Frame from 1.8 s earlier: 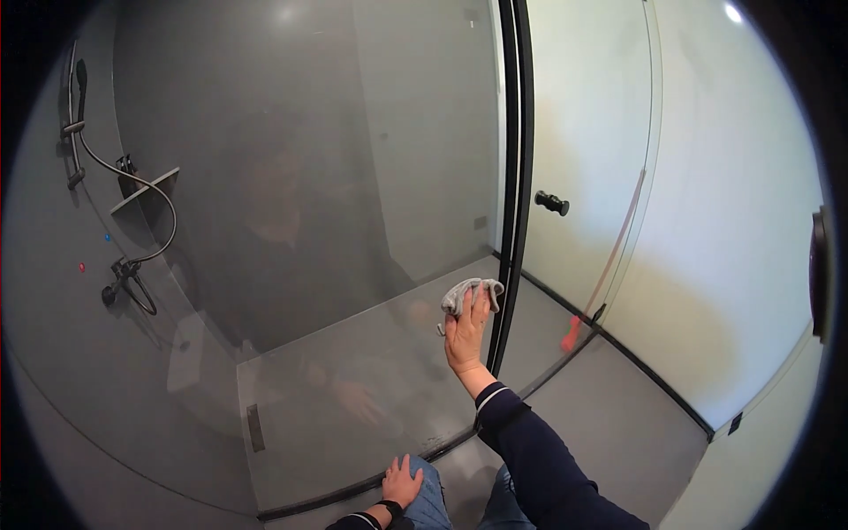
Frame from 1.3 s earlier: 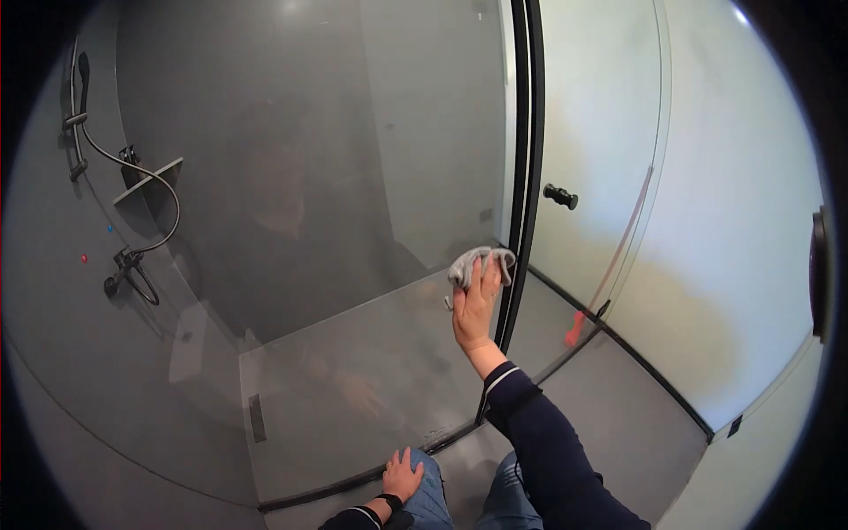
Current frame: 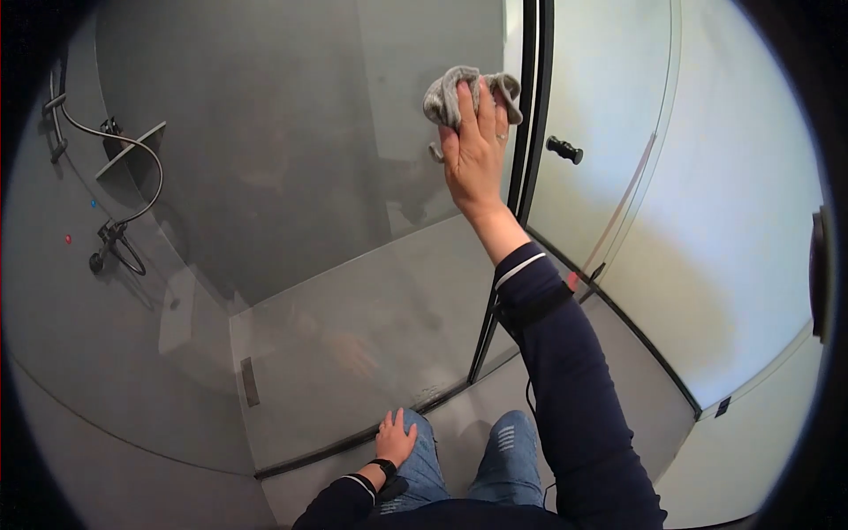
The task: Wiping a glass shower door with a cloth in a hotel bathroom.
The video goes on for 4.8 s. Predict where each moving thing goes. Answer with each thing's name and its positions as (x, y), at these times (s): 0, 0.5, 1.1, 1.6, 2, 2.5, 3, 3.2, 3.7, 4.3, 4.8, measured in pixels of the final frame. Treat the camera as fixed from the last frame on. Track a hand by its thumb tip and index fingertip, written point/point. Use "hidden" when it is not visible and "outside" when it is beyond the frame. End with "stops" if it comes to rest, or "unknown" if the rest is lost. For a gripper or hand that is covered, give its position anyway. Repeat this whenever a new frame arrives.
gray cleaning cloth: (470, 98) (466, 154) (460, 209) (458, 170) (442, 86) (437, 34) (443, 126) (448, 159) (442, 228) (437, 188) (425, 52)
right hand: (447, 127)/(462, 87) (446, 185)/(459, 146) (440, 238)/(453, 202) (444, 200)/(452, 162) (428, 120)/(433, 76) (411, 72)/(417, 25) (428, 160)/(430, 118) (431, 195)/(433, 155) (426, 259)/(430, 222) (424, 222)/(425, 182) (409, 86)/(413, 39)

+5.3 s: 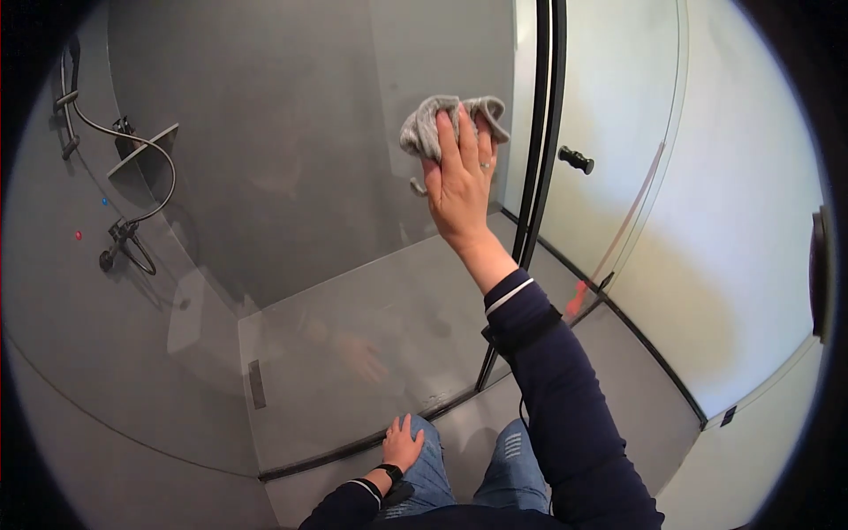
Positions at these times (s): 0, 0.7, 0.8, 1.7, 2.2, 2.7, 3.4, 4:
gray cleaning cloth: (453, 125) (444, 269) (445, 273) (435, 184) (426, 97) (417, 227) (417, 292) (399, 214)
right hand: (430, 164)/(440, 118) (427, 296)/(435, 264) (426, 299)/(434, 268) (420, 219)/(425, 176) (407, 139)/(413, 88) (403, 261)/(401, 224) (406, 322)/(403, 293) (386, 266)/(384, 219)

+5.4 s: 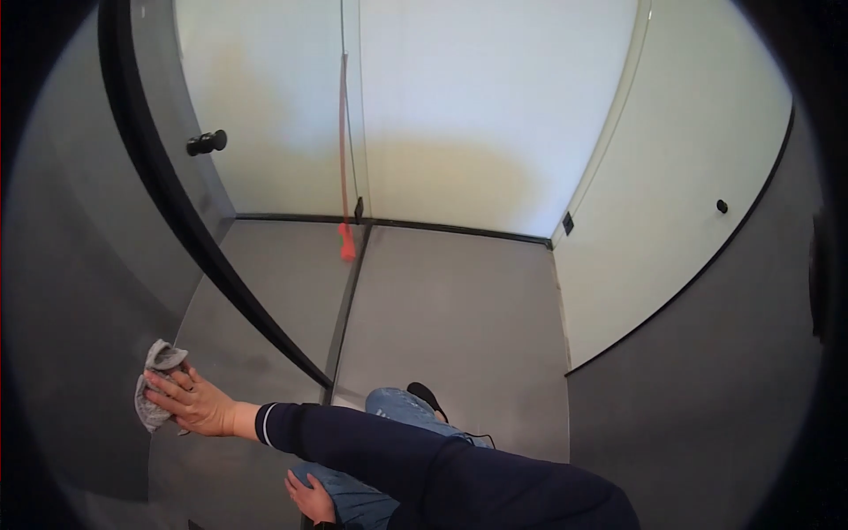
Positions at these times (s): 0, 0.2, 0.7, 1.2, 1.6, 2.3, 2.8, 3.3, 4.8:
gray cleaning cloth: (160, 384) (169, 390) (178, 378) (153, 370) (145, 370) (191, 376) (213, 392) (178, 371) (180, 385)
left hand: (307, 476)/(287, 472) (309, 477)/(288, 472) (320, 474)/(297, 472) (330, 465)/(309, 464) (335, 470)/(316, 470) (326, 451)/(306, 451) (324, 449)/(304, 449) (326, 448)/(306, 449) (327, 439)/(307, 441)
right hand: (180, 414)/(149, 390) (188, 417)/(157, 395) (196, 412)/(166, 388) (173, 395)/(144, 375) (162, 393)/(135, 379) (206, 403)/(182, 388) (230, 417)/(206, 406) (197, 396)/(170, 387) (202, 410)/(173, 405)

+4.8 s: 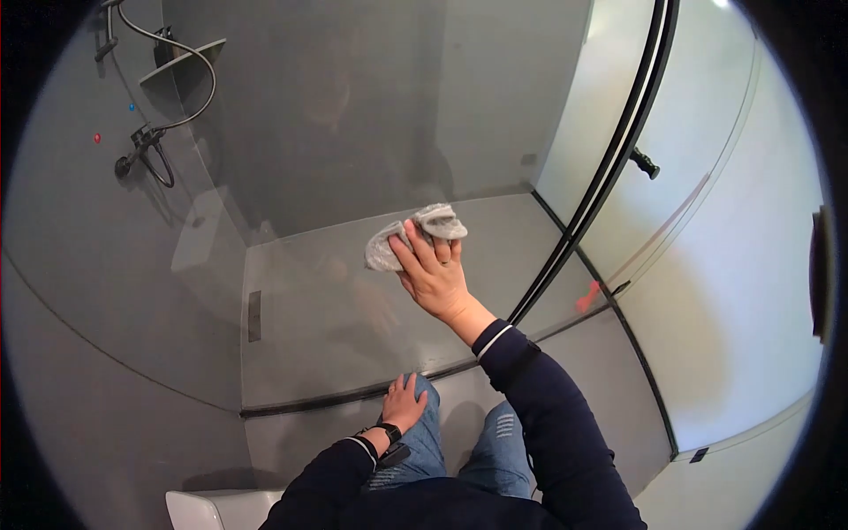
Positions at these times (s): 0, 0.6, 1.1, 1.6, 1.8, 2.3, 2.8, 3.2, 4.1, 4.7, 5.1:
gray cleaning cloth: (416, 236) (424, 256) (438, 258) (437, 260) (435, 248) (457, 82) (449, 117) (423, 193) (402, 279) (394, 282) (422, 143)
right hand: (402, 272)/(391, 240) (448, 282)/(410, 265) (463, 276)/(426, 271) (453, 279)/(416, 271) (447, 269)/(415, 259) (450, 118)/(443, 77) (423, 158)/(418, 118) (391, 250)/(401, 199) (418, 298)/(381, 287) (418, 298)/(379, 295) (412, 197)/(388, 156)

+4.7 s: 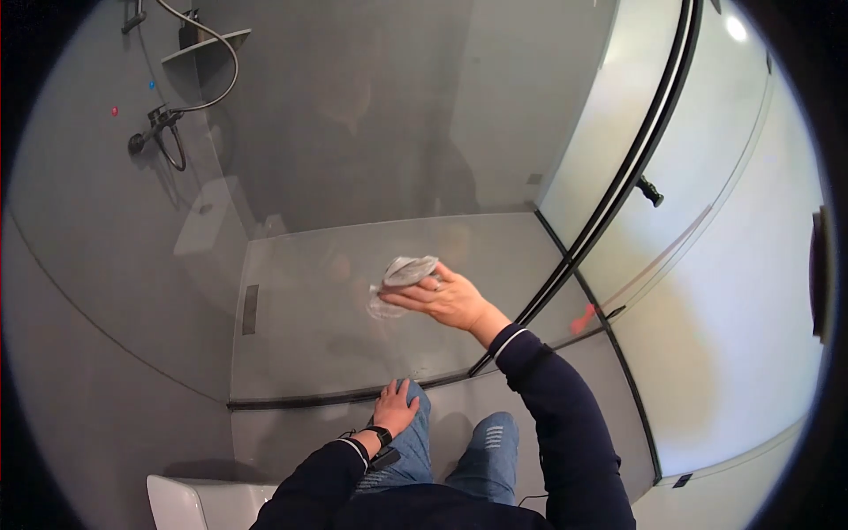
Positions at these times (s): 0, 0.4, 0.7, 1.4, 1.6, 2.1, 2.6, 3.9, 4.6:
gray cleaning cloth: (401, 284) (447, 139) (459, 44) (404, 247) (397, 274) (394, 286) (425, 76) (381, 292) (372, 165)
right hand: (424, 302)/(386, 294) (430, 193)/(414, 146) (430, 91)/(437, 24) (399, 275)/(378, 253) (401, 298)/(376, 281) (409, 305)/(372, 295) (412, 130)/(397, 75) (393, 311)/(361, 298) (380, 210)/(340, 177)

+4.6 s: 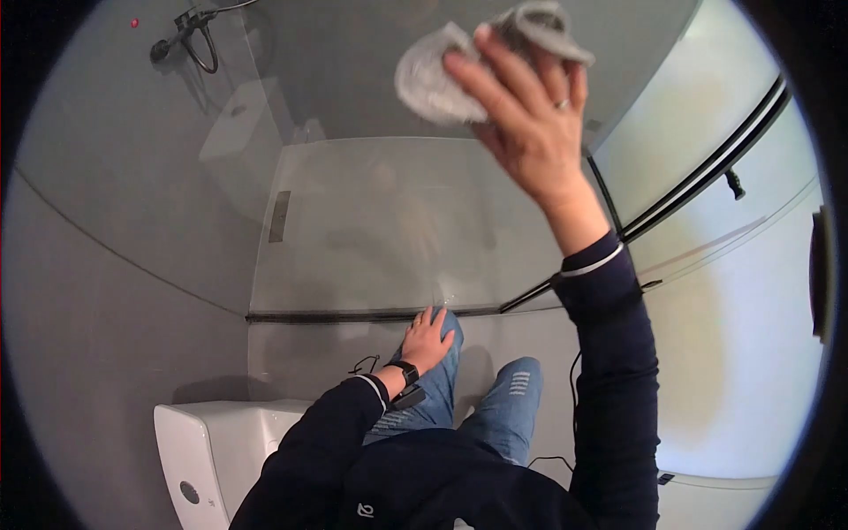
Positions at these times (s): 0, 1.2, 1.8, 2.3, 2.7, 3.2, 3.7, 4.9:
gray cleaning cloth: (488, 62) (487, 190) (468, 202) (474, 132) (496, 127) (500, 6) (445, 120) (373, 201)
left hand: (451, 334)/(440, 310) (443, 321)/(428, 298) (469, 294)/(468, 266) (499, 207)/(519, 179) (532, 187)/(537, 141) (541, 64)/(576, 30) (484, 152)/(501, 116) (414, 207)/(396, 180)
right hand: (480, 118)/(451, 65) (476, 218)/(466, 188) (478, 229)/(452, 203) (487, 161)/(489, 121) (533, 191)/(561, 151) (490, 348)/(491, 344) (496, 339)/(501, 343) (498, 338)/(502, 341)

